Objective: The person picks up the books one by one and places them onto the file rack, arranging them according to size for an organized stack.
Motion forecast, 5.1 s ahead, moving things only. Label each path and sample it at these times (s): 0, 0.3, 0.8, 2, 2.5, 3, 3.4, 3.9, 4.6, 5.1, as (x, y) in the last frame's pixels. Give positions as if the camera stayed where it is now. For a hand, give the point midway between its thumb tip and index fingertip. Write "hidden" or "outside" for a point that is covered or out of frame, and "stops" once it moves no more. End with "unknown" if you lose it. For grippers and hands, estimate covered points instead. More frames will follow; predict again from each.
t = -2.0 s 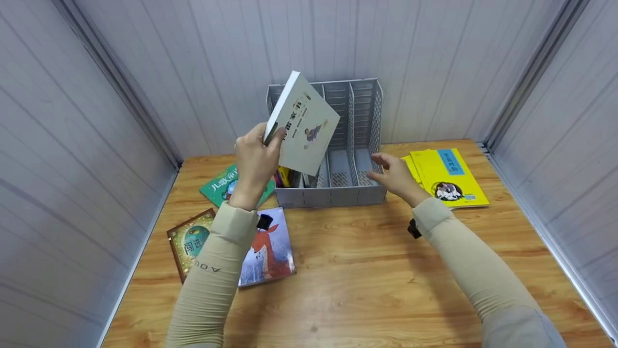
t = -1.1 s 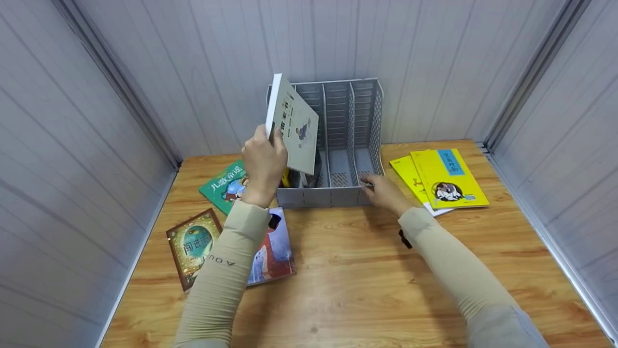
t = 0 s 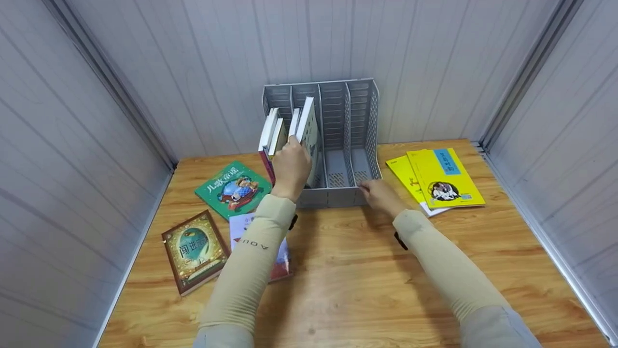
left hand: (297, 143) (301, 148) (305, 146) (299, 143) (283, 147) (263, 161) (256, 181) (256, 210) (252, 232) (246, 230)

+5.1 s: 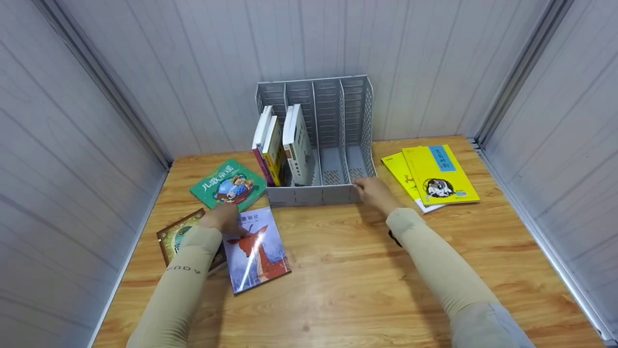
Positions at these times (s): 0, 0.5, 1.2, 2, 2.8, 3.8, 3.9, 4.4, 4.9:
lavender book with red deer: (255, 248) (254, 247) (257, 243) (267, 235) (290, 210) (320, 175) (322, 175) (330, 174) (338, 173)
left hand: (241, 228) (240, 216) (246, 213) (256, 203) (273, 185) (295, 166) (296, 165) (303, 167) (314, 174)
right hand: (349, 184) (350, 184) (349, 184) (349, 183) (344, 167) (322, 187) (321, 189) (327, 188) (335, 177)

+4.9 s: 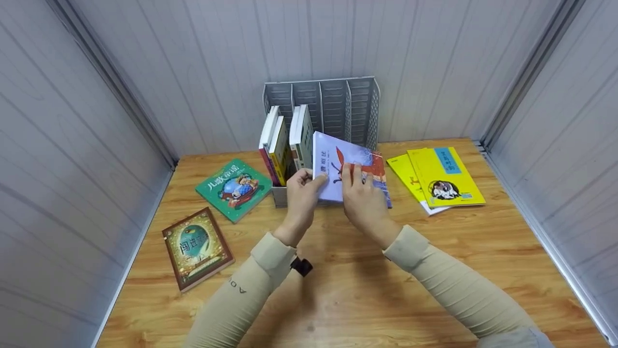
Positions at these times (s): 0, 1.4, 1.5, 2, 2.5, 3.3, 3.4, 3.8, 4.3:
lavender book with red deer: (350, 172) (348, 131) (349, 129) (351, 130) (344, 135) (331, 143) (328, 147) stops
left hand: (321, 174) (302, 179) (302, 181) (302, 187) stops
right hand: (342, 177) (347, 148) (346, 147) (346, 146) (339, 150) (327, 164) (327, 170) (326, 166) (323, 164)

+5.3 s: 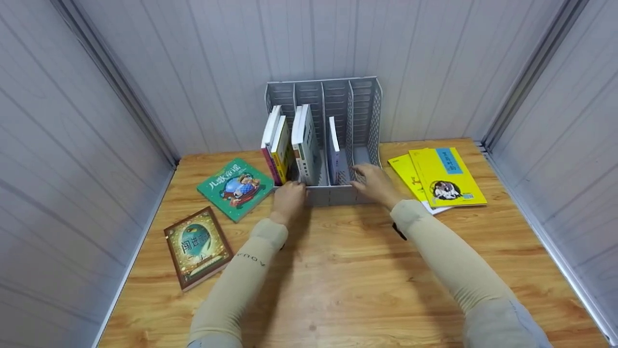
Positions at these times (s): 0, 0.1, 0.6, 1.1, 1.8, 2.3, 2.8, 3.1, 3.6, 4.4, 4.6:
brown and gold book: (199, 246) (199, 246) (199, 246) (199, 246) (200, 247) (200, 247) (204, 250) (206, 252) (209, 253) (224, 252) (230, 252)
left hand: (302, 188) (302, 188) (272, 189) (226, 195) (188, 220) (187, 229) (189, 235) (191, 249) (187, 249) (203, 230) (209, 231)
right hand: (348, 174) (350, 175) (355, 181) (357, 183) stops

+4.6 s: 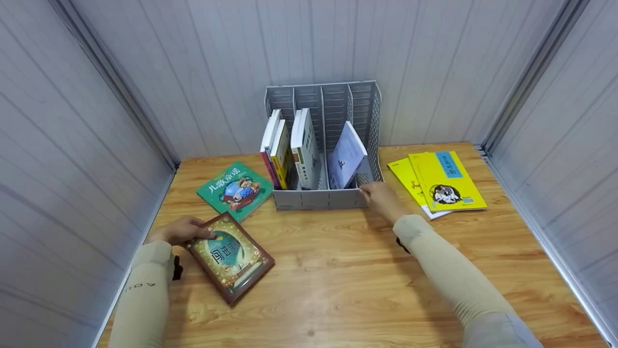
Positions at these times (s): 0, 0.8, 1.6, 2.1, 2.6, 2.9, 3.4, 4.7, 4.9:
brown and gold book: (228, 256) (240, 252) (267, 221) (287, 204) (309, 195) (319, 188) (334, 183) (359, 149) (363, 139)
left hand: (208, 235) (222, 226) (244, 203) (258, 189) (279, 182) (290, 178) (302, 176) (308, 163) (306, 167)
right hand: (356, 190) (356, 190) (351, 178) (336, 172) (317, 192) (315, 200) (327, 190) (362, 153) (369, 146)

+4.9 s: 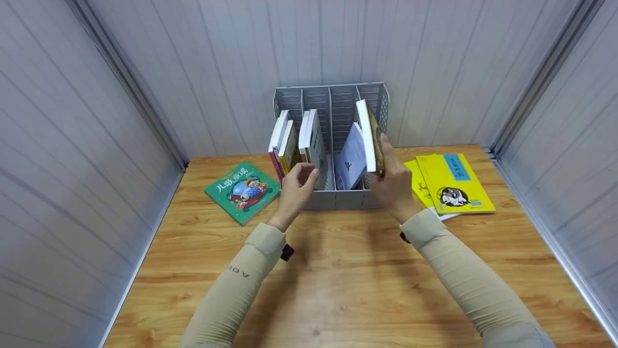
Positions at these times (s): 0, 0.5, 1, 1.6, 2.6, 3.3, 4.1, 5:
brown and gold book: (371, 139) (383, 132) (376, 132) (357, 136) (351, 148) (344, 154) stops
left hand: (314, 167) (309, 182) (304, 192) (302, 192) (301, 193) (301, 193) (301, 193) (289, 187)
right hand: (376, 147) (382, 143) (371, 157) (352, 152) (344, 166) (339, 170) (346, 169) (361, 182)

